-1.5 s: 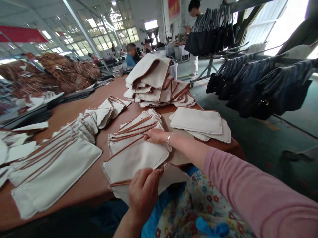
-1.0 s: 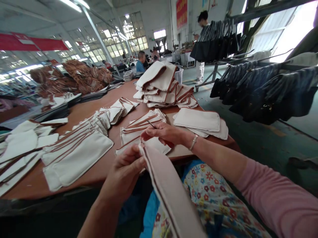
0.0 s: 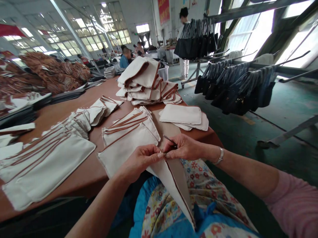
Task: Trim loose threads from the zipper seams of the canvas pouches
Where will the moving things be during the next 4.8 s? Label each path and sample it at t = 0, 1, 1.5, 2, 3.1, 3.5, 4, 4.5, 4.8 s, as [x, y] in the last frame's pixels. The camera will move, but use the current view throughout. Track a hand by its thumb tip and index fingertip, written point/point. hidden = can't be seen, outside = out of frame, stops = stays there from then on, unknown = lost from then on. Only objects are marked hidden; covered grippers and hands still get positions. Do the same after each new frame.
cream canvas pouch with brown zipper: [173, 184] [173, 185] [174, 185] [174, 183] [184, 180] [145, 204] [166, 188] [170, 190] [170, 185]
thread snips with red handle: [171, 142] [173, 142] [175, 143] [181, 151] [188, 143] [161, 150] [190, 138] [175, 143] [176, 141]
left hand: [163, 155]/[162, 159] [167, 158]/[166, 161] [167, 157]/[168, 161] unknown
right hand: [166, 159]/[167, 156] [166, 159]/[169, 157] [170, 155]/[170, 156] [173, 157]/[171, 161] [179, 153]/[181, 157] [164, 171]/[155, 147] [183, 150]/[183, 148] [167, 161]/[167, 154] [168, 153]/[170, 154]

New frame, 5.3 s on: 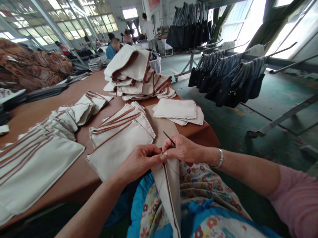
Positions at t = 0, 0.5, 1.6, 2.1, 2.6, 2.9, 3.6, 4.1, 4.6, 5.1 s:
cream canvas pouch with brown zipper: [168, 190] [170, 190] [174, 194] [178, 168] [174, 103] [179, 105] stops
cream canvas pouch with brown zipper: [118, 147] [118, 147] [118, 147] [118, 147] [120, 150] [120, 148] [141, 198] [159, 198] [170, 199] [172, 195]
thread snips with red handle: [171, 140] [174, 145] [178, 146] [171, 125] [167, 113] [165, 108] [143, 131] [166, 144] [178, 157] [173, 144]
left hand: [164, 159]/[164, 162] [163, 159]/[164, 163] [158, 151]/[164, 165] [160, 143]/[160, 149] [124, 133]/[121, 129] [134, 127]/[130, 126] [143, 170]/[139, 166] [155, 165]/[154, 167] [163, 167]/[161, 172] [166, 165]/[164, 169]
right hand: [165, 156]/[166, 156] [168, 156]/[165, 157] [170, 160]/[175, 162] [167, 155]/[163, 138] [187, 98]/[191, 95] [162, 113]/[161, 113] [135, 138]/[136, 144] [157, 163]/[158, 161] [161, 151]/[165, 158] [165, 167]/[165, 152]

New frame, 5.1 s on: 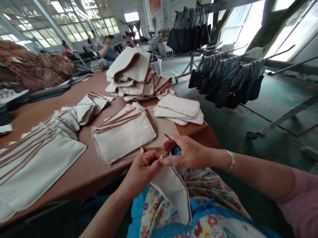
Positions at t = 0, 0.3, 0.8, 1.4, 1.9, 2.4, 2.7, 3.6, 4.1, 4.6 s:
cream canvas pouch with brown zipper: [171, 188] [172, 189] [171, 187] [171, 185] [169, 187] [172, 191] [182, 198] [172, 184] [169, 185] [169, 188]
thread snips with red handle: [172, 141] [171, 142] [170, 143] [173, 141] [169, 155] [169, 160] [158, 149] [172, 142] [172, 148] hidden
left hand: [166, 161]/[164, 165] [168, 161]/[164, 167] [165, 159]/[164, 166] [166, 159]/[164, 165] [163, 162]/[164, 164] [167, 166]/[163, 171] [182, 179]/[177, 182] [168, 162]/[164, 165] [165, 162]/[159, 167] [165, 161]/[161, 170]
right hand: [165, 163]/[165, 149] [168, 158]/[168, 156] [168, 160]/[167, 158] [168, 157]/[167, 158] [175, 156]/[184, 159] [175, 164]/[183, 160] [166, 150]/[172, 152] [165, 161]/[169, 160] [167, 159]/[166, 161] [173, 165]/[168, 164]

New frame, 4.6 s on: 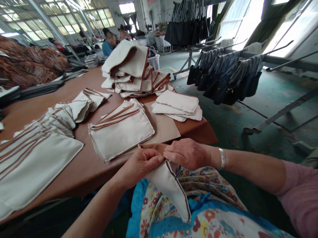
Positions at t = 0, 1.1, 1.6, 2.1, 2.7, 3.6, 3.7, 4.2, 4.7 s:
cream canvas pouch with brown zipper: [169, 183] [170, 179] [179, 168] [157, 192] [166, 180] [171, 179] [171, 180] [171, 179] [169, 176]
thread snips with red handle: hidden [173, 140] [185, 127] [164, 149] [169, 139] [167, 142] [169, 137] [171, 136] [176, 145]
right hand: [172, 161]/[167, 160] [167, 156]/[170, 158] [181, 137]/[183, 138] [160, 172]/[163, 167] [168, 154]/[161, 151] [167, 149]/[169, 152] [167, 148]/[168, 152] [167, 154]/[167, 151] [169, 151]/[170, 154]

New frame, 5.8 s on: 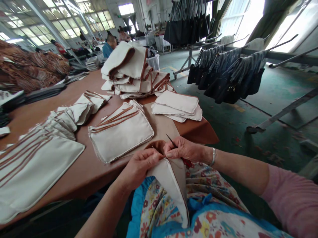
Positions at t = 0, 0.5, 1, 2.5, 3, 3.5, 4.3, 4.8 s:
cream canvas pouch with brown zipper: [171, 182] [159, 144] [178, 104] stops
cream canvas pouch with brown zipper: [122, 136] [122, 136] [122, 138] hidden [114, 226] [161, 185] stops
thread snips with red handle: [174, 144] [173, 119] hidden hidden [139, 125] [168, 141] [162, 142] [164, 141]
left hand: [157, 152]/[160, 164] [129, 138]/[132, 133] [131, 120]/[130, 117] unknown
right hand: [167, 158]/[170, 160] [165, 128]/[165, 127] [191, 100]/[198, 96] [138, 129]/[139, 126] [131, 133]/[126, 134] [162, 157]/[163, 157] [154, 159]/[159, 154] [159, 154]/[160, 156]

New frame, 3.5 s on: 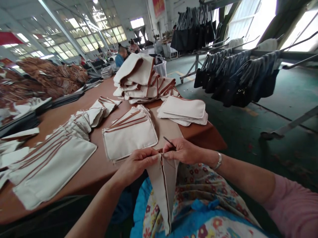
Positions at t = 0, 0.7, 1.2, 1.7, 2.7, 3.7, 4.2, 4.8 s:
cream canvas pouch with brown zipper: [163, 185] [163, 186] [163, 184] [162, 181] [169, 184] [172, 180] [164, 188] [165, 189]
thread snips with red handle: [171, 143] [165, 144] [168, 143] [172, 153] [169, 146] [181, 132] [162, 148] [170, 146]
left hand: [160, 157]/[160, 163] [161, 156]/[161, 163] [161, 156]/[159, 161] [157, 152]/[158, 163] [160, 163]/[157, 170] unknown
right hand: [164, 158]/[166, 158] [156, 159]/[162, 155] [162, 155]/[163, 157] [166, 157]/[163, 159] [162, 160]/[168, 162] [176, 146]/[178, 145] [156, 172]/[155, 160] [163, 163]/[162, 159]

